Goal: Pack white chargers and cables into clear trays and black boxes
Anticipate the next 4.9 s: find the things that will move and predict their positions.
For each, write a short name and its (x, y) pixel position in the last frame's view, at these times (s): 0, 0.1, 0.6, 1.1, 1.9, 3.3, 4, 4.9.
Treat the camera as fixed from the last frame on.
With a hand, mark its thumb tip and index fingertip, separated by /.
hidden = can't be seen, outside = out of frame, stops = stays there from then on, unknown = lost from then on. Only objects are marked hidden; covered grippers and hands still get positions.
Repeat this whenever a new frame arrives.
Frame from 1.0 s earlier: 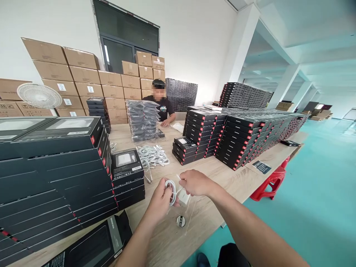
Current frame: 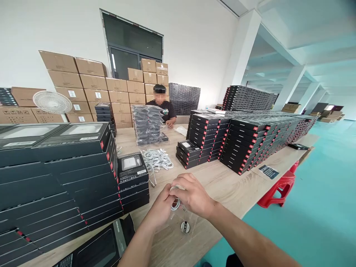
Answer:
coiled white cable: (175, 201) (175, 201) (177, 197) (180, 193) (167, 186) (206, 183) (193, 187) (180, 192)
clear tray with white charger: (186, 220) (186, 220) (186, 220) (186, 220) (186, 220) (186, 220) (181, 185) (176, 184)
left hand: (179, 193)/(179, 192) (179, 191)/(179, 192) (184, 191)/(185, 186) (185, 190)/(187, 193) (168, 184)/(170, 183) (173, 210)/(172, 205) (186, 191)/(179, 188) (180, 188)/(175, 185)
right hand: (172, 196)/(169, 196) (176, 188)/(171, 190) (178, 178)/(168, 181) (186, 172)/(173, 178) (175, 190)/(174, 192) (207, 167)/(201, 181) (199, 174)/(194, 177) (184, 186)/(181, 178)

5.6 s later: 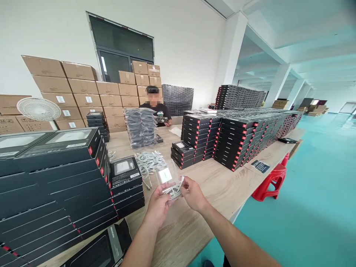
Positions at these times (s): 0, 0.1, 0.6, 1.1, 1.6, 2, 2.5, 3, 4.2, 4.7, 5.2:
coiled white cable: (175, 191) (177, 192) (177, 190) (177, 193) (177, 199) (181, 198) (189, 184) (186, 192) (185, 191) (183, 191) (181, 192)
clear tray with white charger: (169, 183) (171, 184) (171, 182) (174, 182) (175, 186) (175, 191) (179, 199) stops
left hand: (174, 194)/(172, 185) (174, 195)/(172, 185) (175, 195)/(173, 185) (179, 197)/(176, 184) (176, 192)/(173, 177) (177, 193)/(176, 185) (171, 190)/(165, 181) (183, 195)/(183, 197) (182, 194)/(177, 194) (181, 192)/(175, 196) (179, 194)/(172, 198)
right hand: (180, 188)/(178, 184) (182, 189)/(180, 180) (189, 181)/(188, 182) (184, 183)/(184, 182) (181, 186)/(179, 184) (189, 182)/(189, 188) (198, 179)/(195, 181) (189, 177)/(192, 182) (191, 178)/(193, 183) (188, 185)/(186, 185) (184, 188)/(183, 186)

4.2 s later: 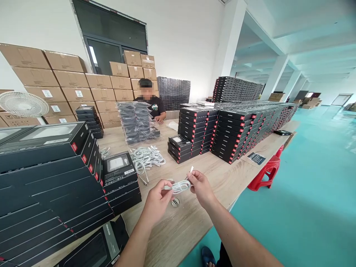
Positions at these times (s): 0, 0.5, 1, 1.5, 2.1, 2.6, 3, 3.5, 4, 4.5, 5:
coiled white cable: (180, 186) (179, 186) (177, 187) (176, 183) (176, 186) (179, 186) (185, 185) (176, 191) (177, 189) (173, 196) (172, 195)
clear tray with white charger: (174, 197) (174, 197) (174, 197) (174, 197) (174, 197) (174, 197) (174, 197) (174, 185) (171, 181) (167, 186) (166, 186)
left hand: (178, 190)/(173, 190) (176, 187)/(171, 191) (174, 190)/(167, 194) (171, 186)/(167, 188) (171, 186)/(171, 189) (178, 194)/(176, 195) (166, 189)/(163, 180) (167, 187)/(166, 183) (175, 185)/(169, 187) (173, 191)/(169, 185) (175, 191)/(170, 175)
right hand: (187, 173)/(189, 178) (183, 180)/(181, 180) (179, 184)/(179, 182) (178, 178)/(180, 177) (181, 181)/(180, 180) (188, 173)/(184, 179) (192, 177)/(191, 179) (182, 187)/(180, 184) (185, 184)/(182, 174) (174, 188)/(175, 180) (181, 179)/(177, 174)

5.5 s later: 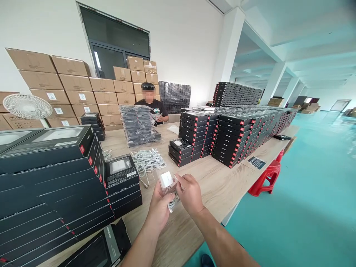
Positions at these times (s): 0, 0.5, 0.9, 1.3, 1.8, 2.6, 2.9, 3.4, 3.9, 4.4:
coiled white cable: (174, 202) (177, 203) (176, 205) (178, 207) (175, 199) (177, 174) (170, 182) (173, 177) (173, 178) (176, 180)
left hand: (177, 193)/(170, 175) (179, 199)/(173, 177) (178, 198)/(172, 180) (180, 198)/(176, 182) (174, 193)/(167, 178) (169, 191)/(155, 178) (169, 185)/(168, 186) (170, 179)/(171, 183) (170, 182)/(170, 186) (171, 182)/(173, 185)
right hand: (180, 182)/(175, 175) (180, 181)/(176, 177) (180, 182)/(176, 185) (183, 186)/(177, 181) (180, 184)/(178, 181) (182, 158)/(182, 159) (171, 167)/(172, 172) (176, 170)/(175, 172) (176, 169)/(174, 172) (178, 175)/(176, 176)

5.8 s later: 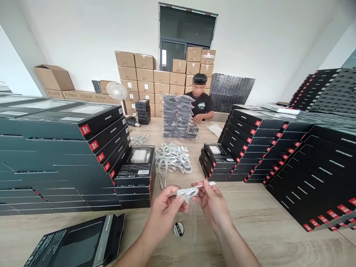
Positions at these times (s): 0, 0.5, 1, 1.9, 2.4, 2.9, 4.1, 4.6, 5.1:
coiled white cable: (187, 193) (194, 204) (193, 224) (186, 228) (177, 224) (180, 234) (179, 236) (172, 233) (164, 231)
clear tray with white charger: (180, 220) (180, 220) (177, 215) (185, 209) (167, 210) (174, 217) (180, 216) (171, 214) (162, 211)
left hand: (185, 196)/(184, 196) (180, 216)/(196, 206) (174, 217)/(174, 214) (186, 220)/(173, 217) (176, 218)/(177, 189) (180, 221)/(184, 194) (181, 225)/(187, 198) unknown
right hand: (205, 180)/(199, 185) (199, 200)/(198, 190) (191, 225)/(200, 214) (194, 213)/(199, 197) (194, 213)/(193, 203) (198, 210)/(206, 198) (193, 226)/(189, 194) unknown

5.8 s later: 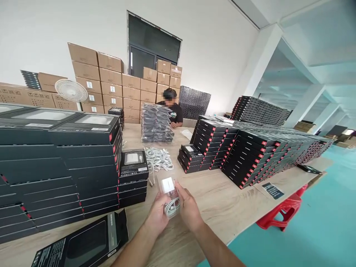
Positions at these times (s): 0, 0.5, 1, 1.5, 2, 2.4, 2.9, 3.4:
coiled white cable: (172, 207) (174, 208) (175, 208) (175, 216) (186, 225) (175, 217) (170, 214) (174, 216)
clear tray with white charger: (170, 195) (171, 196) (173, 195) (175, 202) (190, 215) (182, 212) (181, 205) (183, 207)
open black window box: (83, 242) (83, 242) (83, 242) (83, 242) (87, 241) (97, 254) (132, 227) (142, 217)
left hand: (173, 200)/(174, 185) (175, 201)/(175, 186) (172, 202)/(177, 185) (180, 209)/(184, 193) (121, 252)/(133, 214) outside/(136, 220) (154, 249)/(159, 198) (160, 239)/(161, 191)
right hand: (180, 193)/(176, 180) (182, 200)/(176, 181) (187, 192)/(186, 179) (183, 193)/(181, 186) (200, 213)/(202, 196) (195, 213)/(201, 205) (197, 208)/(206, 199) (196, 211)/(204, 197)

